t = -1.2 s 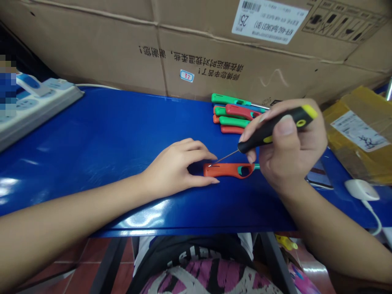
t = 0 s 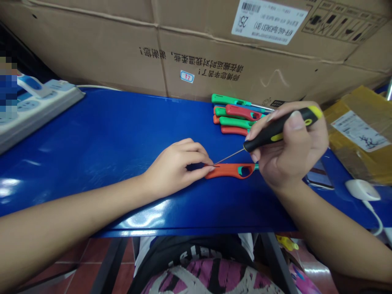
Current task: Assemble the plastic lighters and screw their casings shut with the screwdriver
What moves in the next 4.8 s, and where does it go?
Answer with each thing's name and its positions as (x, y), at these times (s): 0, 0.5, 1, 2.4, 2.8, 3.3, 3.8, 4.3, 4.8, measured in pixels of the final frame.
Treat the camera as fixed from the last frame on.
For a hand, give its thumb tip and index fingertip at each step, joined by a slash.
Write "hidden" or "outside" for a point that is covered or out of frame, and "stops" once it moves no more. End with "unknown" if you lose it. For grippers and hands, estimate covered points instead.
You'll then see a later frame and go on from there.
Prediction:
black and yellow screwdriver: (273, 131) (268, 137) (267, 139) (250, 145) (245, 139) (242, 139) (248, 147) (244, 146) (242, 146)
left hand: (214, 168)/(214, 169) (214, 171)/(213, 170) (215, 185)/(216, 164) (210, 179)/(214, 166) stops
right hand: (284, 116)/(276, 118) (276, 124)/(269, 126) (270, 131)/(263, 130) (248, 144)/(245, 138) (236, 137)/(237, 115) (232, 151)/(240, 107) (225, 156)/(236, 124) (243, 151)/(249, 109) (236, 156)/(241, 113)

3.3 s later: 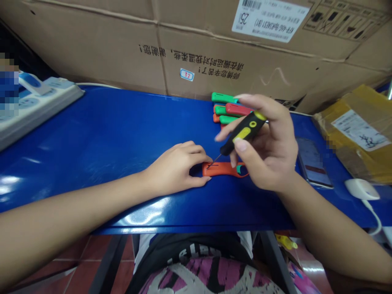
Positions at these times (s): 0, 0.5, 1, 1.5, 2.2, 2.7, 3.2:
black and yellow screwdriver: (240, 136) (246, 144) (242, 143) (240, 143) (240, 136) (244, 143) (246, 142)
right hand: (231, 148)/(239, 104) (224, 153)/(234, 120) (241, 149)/(248, 106) (235, 154)/(239, 109) (240, 144)/(239, 98) (234, 150)/(236, 125) (234, 146)/(234, 116)

